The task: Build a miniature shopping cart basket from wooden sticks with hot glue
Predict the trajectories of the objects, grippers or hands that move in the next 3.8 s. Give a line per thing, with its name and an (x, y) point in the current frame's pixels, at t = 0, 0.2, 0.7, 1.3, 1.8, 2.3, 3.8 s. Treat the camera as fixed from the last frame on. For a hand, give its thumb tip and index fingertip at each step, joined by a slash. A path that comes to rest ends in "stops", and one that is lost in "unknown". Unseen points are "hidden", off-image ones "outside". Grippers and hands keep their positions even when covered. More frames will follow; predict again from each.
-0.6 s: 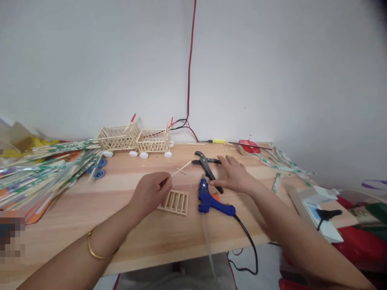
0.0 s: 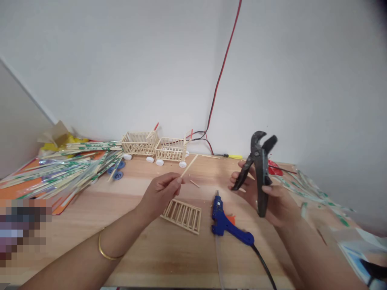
black cutting pliers: (259, 165) (244, 161) (201, 189) (198, 195) (197, 195) (196, 194) (220, 175)
long wooden stick: (184, 172) (181, 168) (184, 174) (191, 184) (192, 182) (191, 181) (182, 167)
left hand: (181, 180)/(183, 186) (178, 176)/(180, 184) (181, 180)/(181, 192) (185, 191)/(185, 200) (185, 190)/(184, 201) (183, 188)/(180, 199) (180, 173)/(181, 181)
right hand: (256, 180)/(238, 164) (245, 172)/(222, 162) (208, 207)/(201, 185) (205, 211)/(201, 192) (202, 210)/(204, 204) (202, 206)/(206, 203) (229, 192)/(224, 173)

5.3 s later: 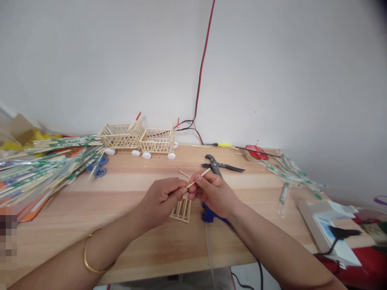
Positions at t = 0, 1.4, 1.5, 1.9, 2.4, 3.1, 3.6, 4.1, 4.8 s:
long wooden stick: (189, 185) (186, 185) (187, 185) (187, 185) (188, 183) (186, 187) (163, 164) (153, 169) (163, 166)
short wooden stick piece: hidden hidden hidden hidden hidden (199, 185) (214, 213) (200, 187) (195, 183)
left hand: (187, 190)/(191, 199) (188, 188)/(184, 200) (189, 188)/(188, 199) (189, 189)/(190, 199) (187, 187)/(190, 196) (187, 188)/(187, 201) (164, 167)/(168, 170) (153, 167)/(157, 166) (163, 168)/(165, 169)
right hand: (196, 176)/(192, 183) (197, 184)/(190, 182) (193, 187)/(188, 190) (192, 186)/(189, 192) (195, 181)/(193, 184) (195, 187)/(193, 189) (206, 233)/(208, 241) (204, 195)/(190, 194) (196, 182)/(191, 174)

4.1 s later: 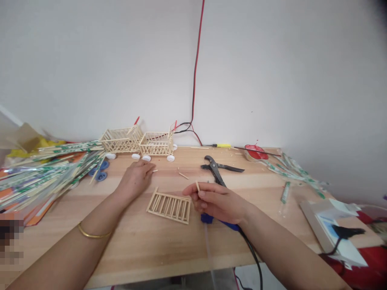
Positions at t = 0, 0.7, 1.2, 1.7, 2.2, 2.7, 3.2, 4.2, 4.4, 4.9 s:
long wooden stick: (154, 171) (162, 168) (152, 173) stops
short wooden stick piece: (198, 188) (193, 184) (192, 192) (195, 179) (188, 171) (154, 180) (151, 180) (148, 177) stops
ladder-shaped wooden stick panel: (169, 206) (169, 206) (170, 206) (165, 196) (155, 232) (138, 231) stops
blue hot glue gun: (212, 217) (212, 217) (212, 217) (212, 217) (212, 217) (212, 217) (212, 217) (212, 217) (212, 217) (207, 207)
left hand: (153, 169)/(157, 168) (161, 170)/(164, 171) (155, 197)/(148, 203) (153, 186)/(148, 190) (145, 206)/(148, 206) (126, 205)/(120, 214) (145, 182)/(150, 181) (149, 180)/(149, 181) stops
right hand: (201, 196)/(188, 195) (194, 183)/(190, 175) (189, 190)/(189, 180) (195, 177)/(195, 175) (184, 174)/(182, 168) (155, 183)/(152, 185) (153, 183)/(150, 185) (152, 185)/(149, 186) (168, 178)/(160, 176) (210, 218)/(207, 198)

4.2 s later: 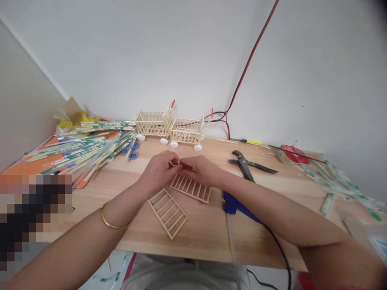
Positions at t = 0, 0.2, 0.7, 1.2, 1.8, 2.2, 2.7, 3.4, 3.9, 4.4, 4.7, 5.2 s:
long wooden stick: (180, 159) (180, 159) (180, 159) (180, 159) (182, 151) (200, 134) (196, 141) (209, 165) (208, 163) (208, 164) (212, 162) (219, 160)
short wooden stick piece: (178, 162) (178, 162) (178, 163) (167, 148) (161, 146) (203, 144) (199, 150) (207, 169) (206, 167) (206, 168) (209, 166) (213, 168)
blue hot glue gun: (233, 205) (233, 205) (234, 202) (248, 208) stops
left hand: (180, 165)/(178, 166) (181, 165)/(178, 166) (182, 168)/(178, 169) (172, 151)/(169, 156) (169, 148)/(167, 150) (211, 143)/(206, 148) (205, 148)/(201, 155) (207, 172)/(204, 178) (203, 173)/(201, 178) (205, 173)/(204, 177) (209, 173)/(206, 177) (218, 169)/(218, 175)
right hand: (182, 171)/(179, 171) (205, 166)/(196, 162) (239, 213)/(235, 193) (228, 179)/(221, 172) (192, 158)/(191, 162) (266, 158)/(216, 153) (227, 152)/(211, 145) (208, 169)/(209, 173) (207, 169)/(210, 173) (208, 169)/(210, 173) (211, 167)/(212, 171) (214, 163)/(214, 168)

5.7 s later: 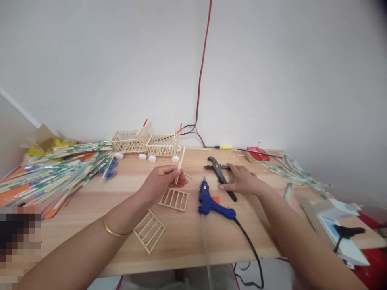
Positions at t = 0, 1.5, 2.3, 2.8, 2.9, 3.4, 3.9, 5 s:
black cutting pliers: (219, 171) (193, 168) (191, 171) (190, 172) (189, 171) (191, 170) (192, 169) (191, 165)
short wooden stick piece: (178, 172) (175, 162) hidden hidden hidden hidden hidden hidden
left hand: (184, 169)/(184, 174) (173, 166)/(179, 161) (170, 169)/(179, 159) (172, 171)/(181, 160) (171, 170)/(181, 159) (172, 169)/(181, 159) (173, 169)/(182, 158) (174, 169)/(180, 162)
right hand: (221, 182)/(229, 162) (201, 186)/(195, 164) (196, 187)/(192, 170) (195, 187)/(190, 172) (196, 187)/(191, 174) (194, 183)/(195, 175) (192, 182)/(199, 177) (192, 177)/(205, 176)

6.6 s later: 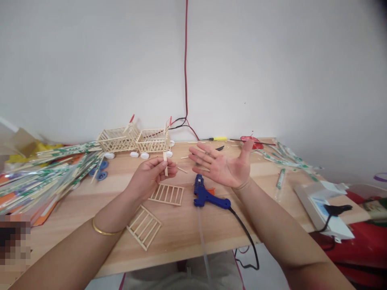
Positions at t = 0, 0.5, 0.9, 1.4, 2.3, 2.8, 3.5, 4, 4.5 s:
long wooden stick: (166, 164) (166, 165) (167, 167) (197, 193) (200, 197) (180, 171) (179, 181) (177, 178) (153, 156)
short wooden stick piece: (164, 164) (164, 165) (165, 167) (197, 195) (200, 199) (179, 172) (177, 181) (176, 178) (152, 157)
left hand: (169, 162)/(171, 164) (170, 162)/(172, 164) (169, 164)/(174, 166) (189, 193)/(199, 191) (190, 196)/(202, 195) (183, 178)/(187, 180) (185, 182)/(183, 186) (181, 182)/(177, 187) (159, 155)/(157, 158)
right hand: (228, 141)/(195, 143) (240, 141)/(192, 149) (235, 144)/(188, 150) (225, 149)/(175, 158) (228, 152)/(176, 161) (201, 172)/(182, 160) (180, 175)/(180, 175) (198, 164)/(197, 163) (220, 198)/(218, 192)

